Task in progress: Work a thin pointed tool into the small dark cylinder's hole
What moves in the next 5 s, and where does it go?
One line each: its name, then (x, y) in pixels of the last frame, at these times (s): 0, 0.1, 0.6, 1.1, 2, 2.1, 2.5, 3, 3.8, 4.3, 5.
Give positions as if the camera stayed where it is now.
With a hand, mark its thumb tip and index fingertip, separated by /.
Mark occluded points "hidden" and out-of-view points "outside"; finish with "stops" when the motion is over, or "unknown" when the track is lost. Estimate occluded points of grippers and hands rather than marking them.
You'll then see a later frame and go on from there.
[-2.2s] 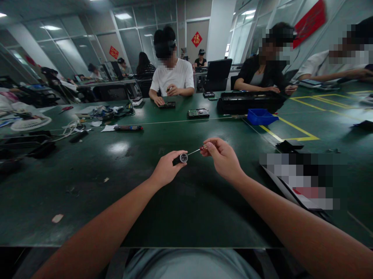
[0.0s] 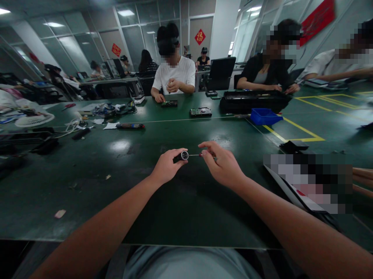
right hand: (203, 152)/(197, 148) (204, 149)/(199, 151) (213, 138)/(207, 144) (213, 139)/(209, 144) (205, 150)/(201, 149) (204, 150)/(200, 152) (207, 149)/(199, 145) (211, 140)/(206, 144) (205, 145)/(202, 147) (209, 142)/(206, 145) (204, 148)/(203, 151)

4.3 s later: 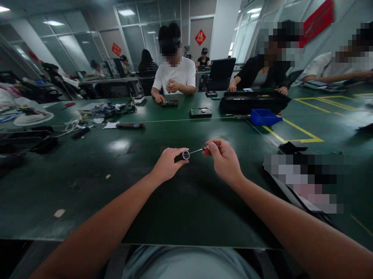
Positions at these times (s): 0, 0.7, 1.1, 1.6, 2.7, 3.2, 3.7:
small dark cylinder with silver rim: (183, 156) (183, 157) (183, 157) (182, 156) (182, 153) (209, 176) (199, 171)
thin red-handled screwdriver: (203, 149) (201, 151) (202, 153) (200, 150) (211, 141) stops
left hand: (188, 161)/(189, 150) (187, 162)/(189, 150) (187, 161)/(189, 151) (186, 161)/(188, 150) (191, 155)/(189, 152) (216, 185)/(214, 177) (205, 177)/(203, 173)
right hand: (210, 142)/(206, 145) (204, 148)/(204, 151) (205, 147)/(200, 148) (205, 147)/(204, 146) (221, 136)/(218, 137) (220, 137)/(215, 139) (219, 138)/(214, 139)

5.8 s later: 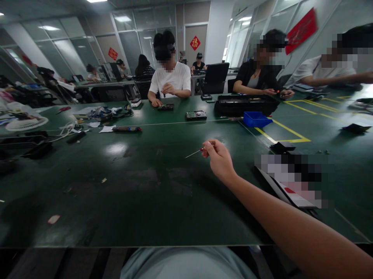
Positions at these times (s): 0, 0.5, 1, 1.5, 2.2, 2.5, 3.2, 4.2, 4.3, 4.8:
right hand: (206, 142)/(203, 147) (205, 142)/(203, 148) (205, 142)/(202, 148) (210, 139)/(207, 141) (204, 143)/(202, 145) (202, 144)/(202, 149) (202, 146)/(196, 151) (205, 142)/(201, 146) (207, 140)/(203, 144) (209, 140)/(205, 144)

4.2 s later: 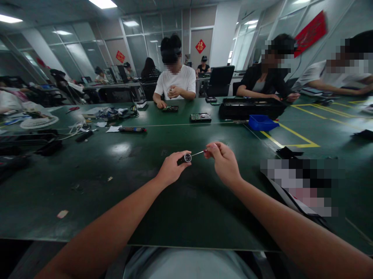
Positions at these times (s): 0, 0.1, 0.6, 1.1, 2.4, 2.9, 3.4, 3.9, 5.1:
right hand: (211, 144)/(206, 148) (213, 142)/(208, 147) (215, 143)/(211, 147) (204, 150)/(208, 155) (206, 148)/(204, 147) (215, 141)/(211, 148) (210, 144)/(207, 148) (210, 143)/(207, 148) (205, 149)/(204, 153)

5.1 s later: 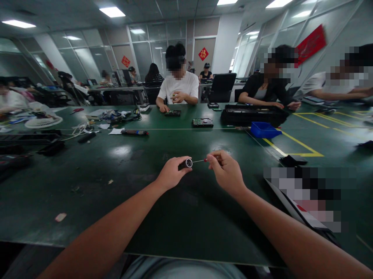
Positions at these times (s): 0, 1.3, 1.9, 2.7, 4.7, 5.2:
small dark cylinder with silver rim: (186, 164) (185, 163) (183, 158) (188, 171) hidden hidden
thin red-handled screwdriver: (204, 160) (208, 159) (211, 158) (210, 157) (207, 160) (207, 160)
small round cylinder insert: hidden (189, 163) (190, 172) hidden hidden hidden
left hand: (191, 169)/(192, 158) (190, 168)/(191, 159) (187, 161)/(188, 152) (192, 175)/(193, 171) unknown
right hand: (208, 155)/(207, 159) (216, 150)/(213, 154) (219, 149)/(215, 153) (219, 149)/(214, 153) (213, 151)/(209, 156) (213, 151)/(209, 157)

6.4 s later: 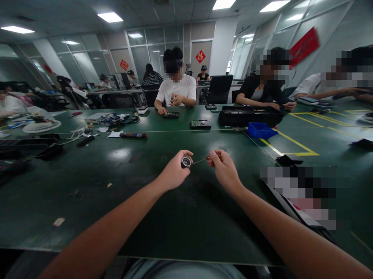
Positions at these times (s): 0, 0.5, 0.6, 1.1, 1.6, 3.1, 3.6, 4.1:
right hand: (211, 152)/(208, 156) (207, 154)/(206, 161) (209, 153)/(206, 157) (209, 154)/(206, 154) (203, 158)/(206, 163) (213, 150)/(210, 156) (214, 151)/(210, 155) (204, 156)/(208, 165)

